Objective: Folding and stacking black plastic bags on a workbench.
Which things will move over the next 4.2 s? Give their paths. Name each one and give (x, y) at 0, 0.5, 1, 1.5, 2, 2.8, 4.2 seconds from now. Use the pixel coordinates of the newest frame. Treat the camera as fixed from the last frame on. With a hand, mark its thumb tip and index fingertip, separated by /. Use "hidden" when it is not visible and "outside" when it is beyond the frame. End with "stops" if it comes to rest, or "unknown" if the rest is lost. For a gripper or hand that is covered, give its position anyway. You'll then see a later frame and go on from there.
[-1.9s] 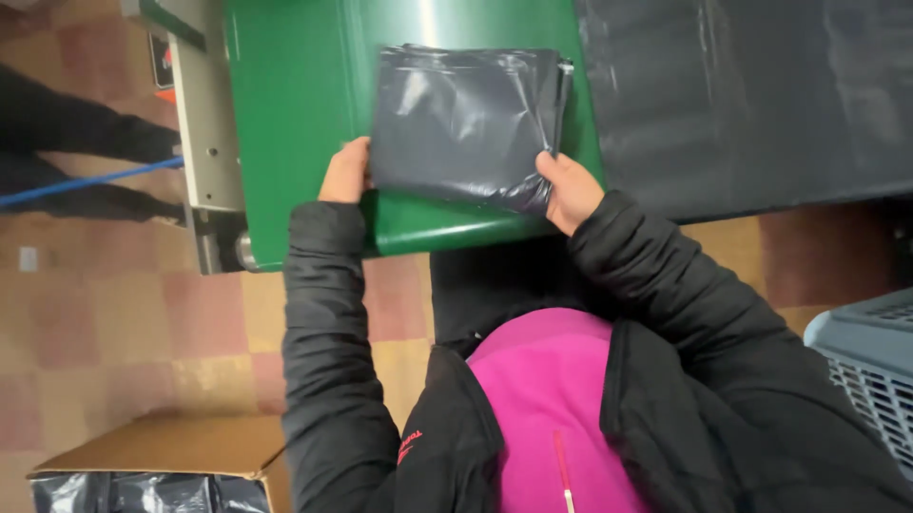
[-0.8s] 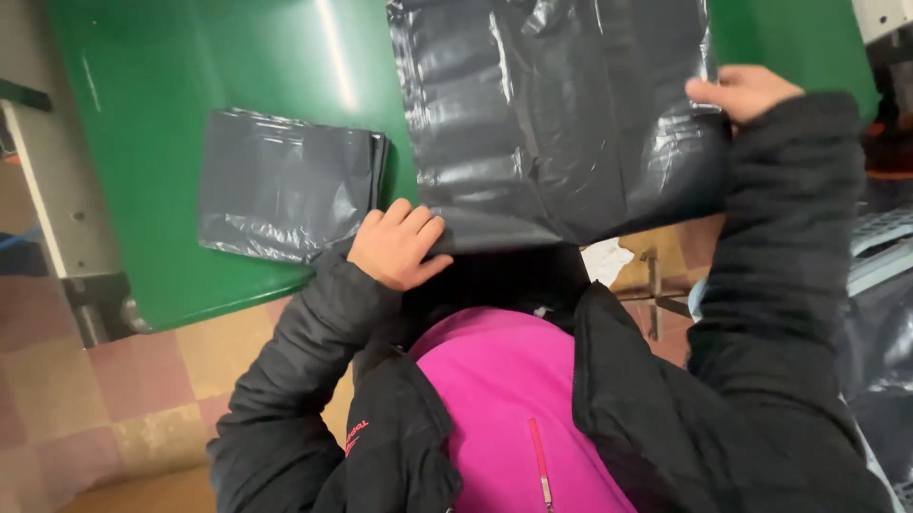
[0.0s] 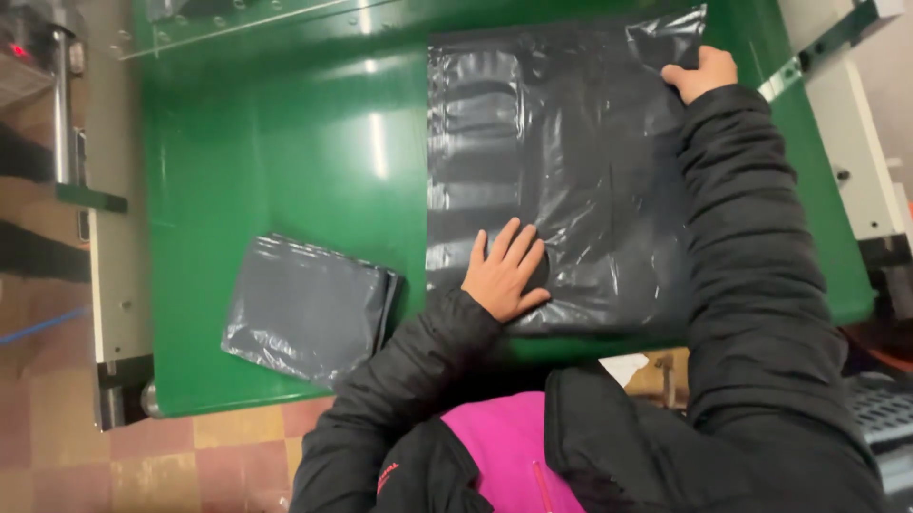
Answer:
bundle of black plastic bags: (564, 178) (561, 171) (563, 179) (555, 219) (574, 249) (627, 222) (280, 303)
left hand: (546, 295)/(538, 242) (546, 275)/(540, 229) (465, 189)/(490, 175) (404, 186)/(427, 164) (496, 336)/(489, 328) (543, 197)/(519, 191) unknown
right hand: (671, 62)/(691, 60) (669, 52)/(705, 11) unknown

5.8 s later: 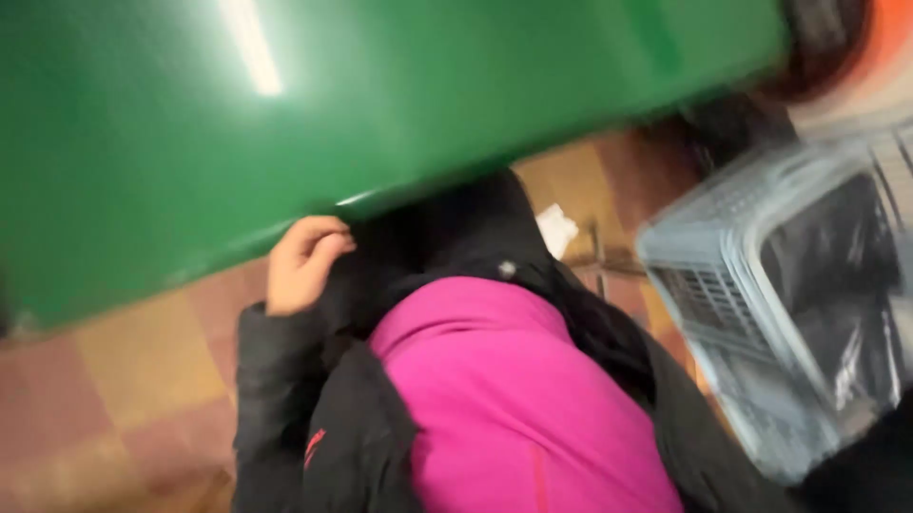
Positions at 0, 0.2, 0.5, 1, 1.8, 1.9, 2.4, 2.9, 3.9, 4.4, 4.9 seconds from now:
bundle of black plastic bags: hidden hidden (105, 110) (112, 117) (122, 94) (119, 7) outside (127, 24) (214, 19) outside (209, 39)
left hand: (332, 237)/(336, 230) (301, 239)/(310, 234) (178, 267)/(212, 244) (152, 317)/(179, 285) outside outside (82, 178)/(66, 193) (59, 213)/(44, 218) outside outside (12, 55)/(34, 54)

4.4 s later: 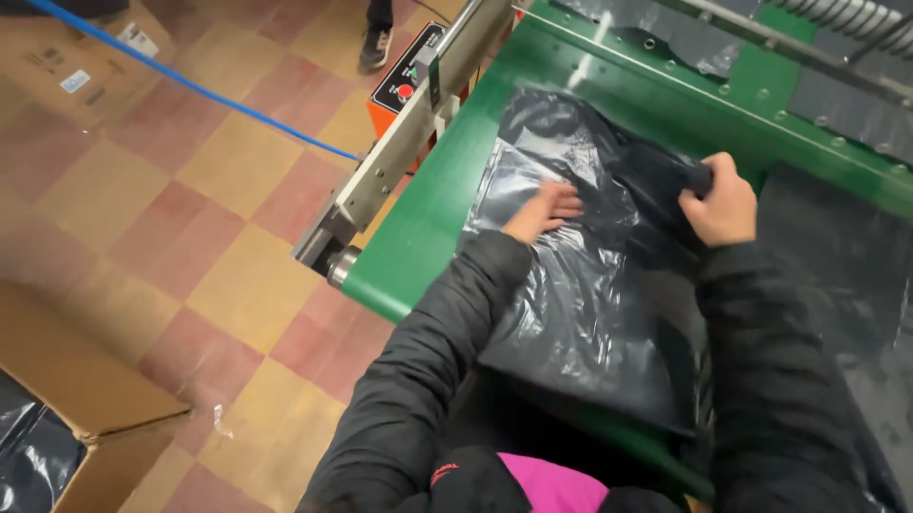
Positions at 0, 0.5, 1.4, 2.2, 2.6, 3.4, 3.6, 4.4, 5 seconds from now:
bundle of black plastic bags: (585, 256) (577, 300) (625, 337) (603, 296) stops
bundle of black plastic bags: (849, 292) (849, 292) (849, 292) (725, 375) (755, 356) (770, 341) (803, 327) (770, 345) (786, 363)
left hand: (556, 188)/(571, 191) (467, 184)/(468, 185) (551, 313)/(550, 326) (650, 298)/(642, 271) (701, 313)/(682, 286) (769, 337)/(776, 302) (753, 411)/(786, 366) (728, 254)/(730, 283) (716, 325)/(715, 277)
right hand: (685, 192)/(701, 177) (649, 384)/(647, 377) (545, 389)/(541, 361) (819, 415)/(859, 427) (797, 408)/(824, 421) (890, 356)/(905, 362) unknown

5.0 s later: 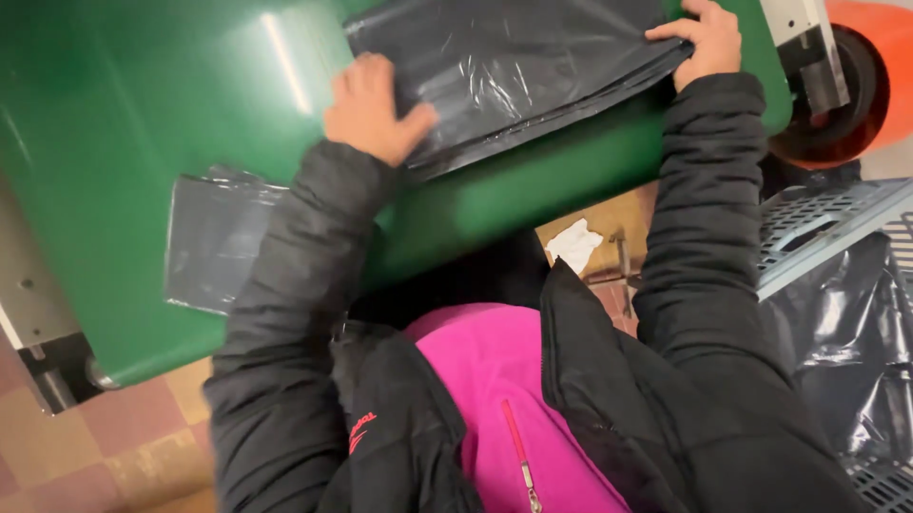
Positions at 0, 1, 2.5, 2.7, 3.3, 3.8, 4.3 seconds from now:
bundle of black plastic bags: (521, 74) (555, 92) (284, 201) (252, 234) hidden hidden hidden
bundle of black plastic bags: hidden hidden hidden hidden hidden (321, 96) (207, 266)
loose black plastic bag: hidden hidden hidden hidden hidden (760, 293) (791, 399)
left hand: (429, 113)/(384, 64) (469, 68)/(453, 82) unknown
right hand: (684, 45)/(662, 35) (631, 122)/(606, 115) (334, 200)/(331, 160) (330, 201)/(332, 148) unknown

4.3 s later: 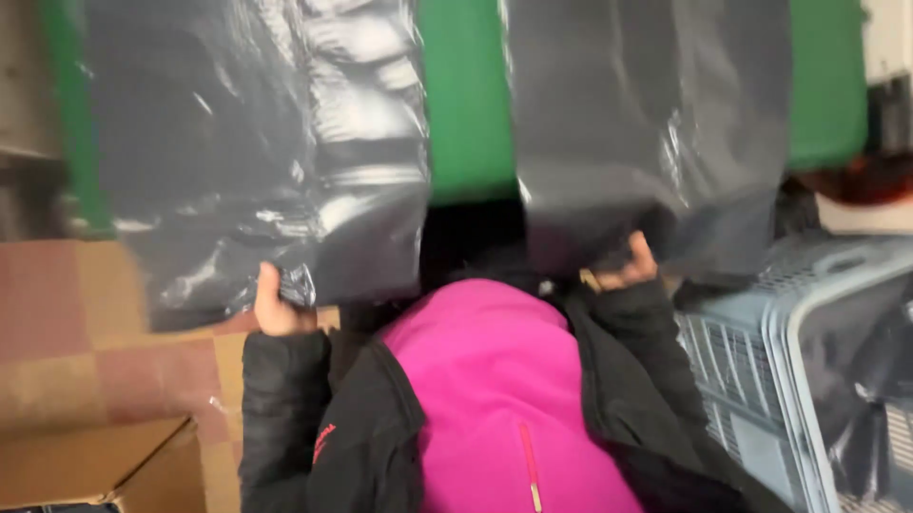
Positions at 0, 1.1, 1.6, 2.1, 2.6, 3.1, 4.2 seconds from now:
bundle of black plastic bags: (264, 150) outside (230, 39) (265, 86) (290, 79) (314, 98) (288, 197)
bundle of black plastic bags: (649, 128) outside stops
left hand: (261, 276)/(282, 254) (53, 4)/outside (113, 219)/(113, 227) (152, 248)/(142, 257) (275, 99)/(223, 28) (269, 77)/(248, 42) (232, 328)/(182, 283)
right hand: (650, 248)/(612, 226) (358, 33)/(362, 41) (412, 119)/(402, 101) (443, 158)/(430, 146) outside outside (440, 220)/(414, 213)

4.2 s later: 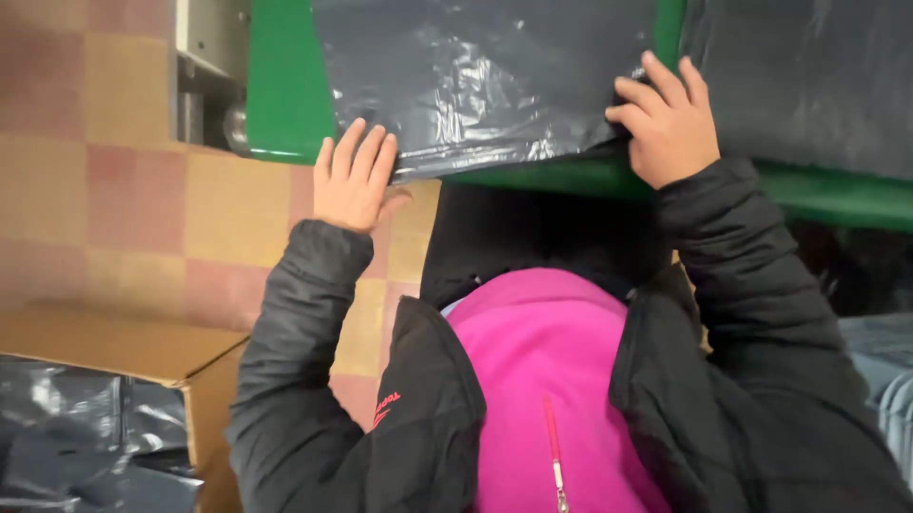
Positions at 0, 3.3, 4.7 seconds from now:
bundle of black plastic bags: (485, 78) (544, 27) (544, 27)
bundle of black plastic bags: (806, 78) outside outside
left hand: (403, 195)/(383, 135) outside outside/(815, 11)

